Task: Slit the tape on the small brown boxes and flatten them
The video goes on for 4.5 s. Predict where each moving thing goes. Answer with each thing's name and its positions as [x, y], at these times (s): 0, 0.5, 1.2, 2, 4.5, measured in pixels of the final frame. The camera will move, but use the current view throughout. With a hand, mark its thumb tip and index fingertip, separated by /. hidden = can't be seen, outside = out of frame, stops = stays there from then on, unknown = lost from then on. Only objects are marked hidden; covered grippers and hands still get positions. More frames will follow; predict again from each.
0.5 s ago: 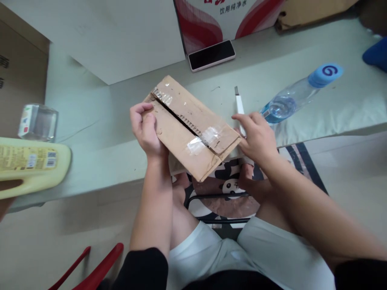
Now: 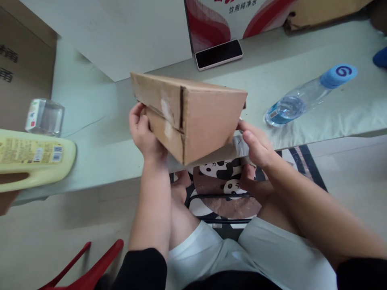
small brown cardboard box: [190, 114] [208, 105] [211, 95] [207, 122] outside
left hand: [145, 113]/[140, 108] [131, 107]/[149, 102] [165, 112]/[171, 114] [148, 127]/[177, 124] [93, 118]/[106, 118]
right hand: [241, 132]/[223, 128] [232, 145]/[236, 119] [264, 114]/[254, 115] [272, 116]/[262, 128] outside

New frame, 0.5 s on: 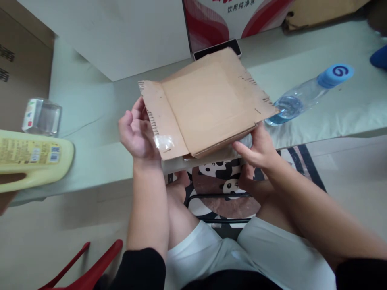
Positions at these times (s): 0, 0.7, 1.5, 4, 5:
small brown cardboard box: [206, 105] [211, 94] [206, 122] outside outside
small brown cardboard box: hidden hidden hidden [11, 56] outside
left hand: [129, 108]/[147, 102] [163, 112]/[170, 114] [146, 127]/[175, 124] [90, 119]/[104, 118] [39, 151]/[34, 151]
right hand: [230, 145]/[234, 120] [262, 114]/[253, 115] [270, 116]/[261, 128] outside [64, 79]/[64, 80]

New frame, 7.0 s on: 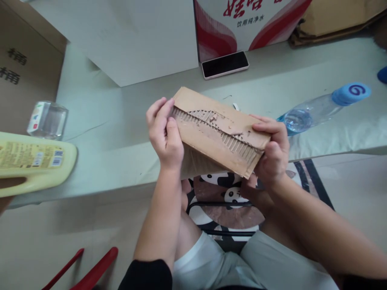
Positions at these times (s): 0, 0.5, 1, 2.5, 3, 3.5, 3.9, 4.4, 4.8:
small brown cardboard box: [218, 135] [223, 132] [202, 109] [202, 142] [205, 148] [197, 125] [224, 135] stops
white utility knife: [236, 107] [236, 107] [236, 107] [243, 124] [234, 125] [282, 119] [348, 119] [339, 131] [337, 130]
left hand: [173, 118]/[177, 104] [169, 123]/[176, 109] [132, 116]/[138, 107] [159, 120]/[160, 111] [155, 122]/[157, 130] [151, 117]/[144, 131] [179, 116]/[169, 130] [182, 115]/[171, 130] [183, 114]/[171, 129]
right hand: [266, 144]/[252, 130] [262, 138]/[248, 131] [249, 147]/[219, 136] [245, 139]/[245, 122] [247, 133]/[239, 121] [272, 122]/[267, 115] outside/[346, 116] [382, 109]/[319, 128] [379, 108]/[316, 128]

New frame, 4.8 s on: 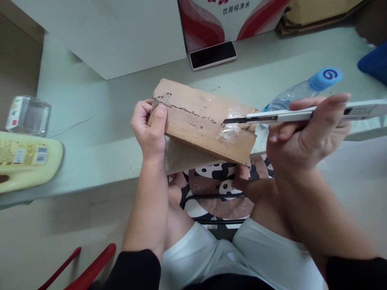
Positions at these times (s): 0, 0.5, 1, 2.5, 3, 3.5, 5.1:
small brown cardboard box: [204, 123] [206, 129] [207, 129] [164, 121] [183, 118] [191, 107] [175, 107]
white utility knife: [308, 114] [297, 122] [313, 121] [225, 118] stops
left hand: [164, 103]/[155, 120] [166, 102]/[157, 120] [165, 101]/[156, 120] [91, 112]/[112, 110] unknown
right hand: [339, 89]/[288, 112] [323, 94]/[276, 124] [332, 95]/[283, 125] [211, 142]/[210, 124] [225, 145]/[251, 90] [221, 137]/[250, 92] [259, 114]/[259, 97]

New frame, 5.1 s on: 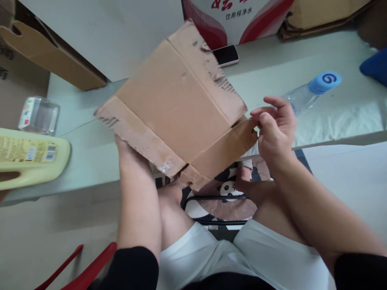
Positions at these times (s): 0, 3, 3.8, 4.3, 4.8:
small brown cardboard box: [178, 109] outside stops
left hand: [114, 106]/[137, 108] [107, 109]/[137, 108] [95, 108]/[110, 112] [98, 115]/[105, 116] [98, 116]/[108, 117]

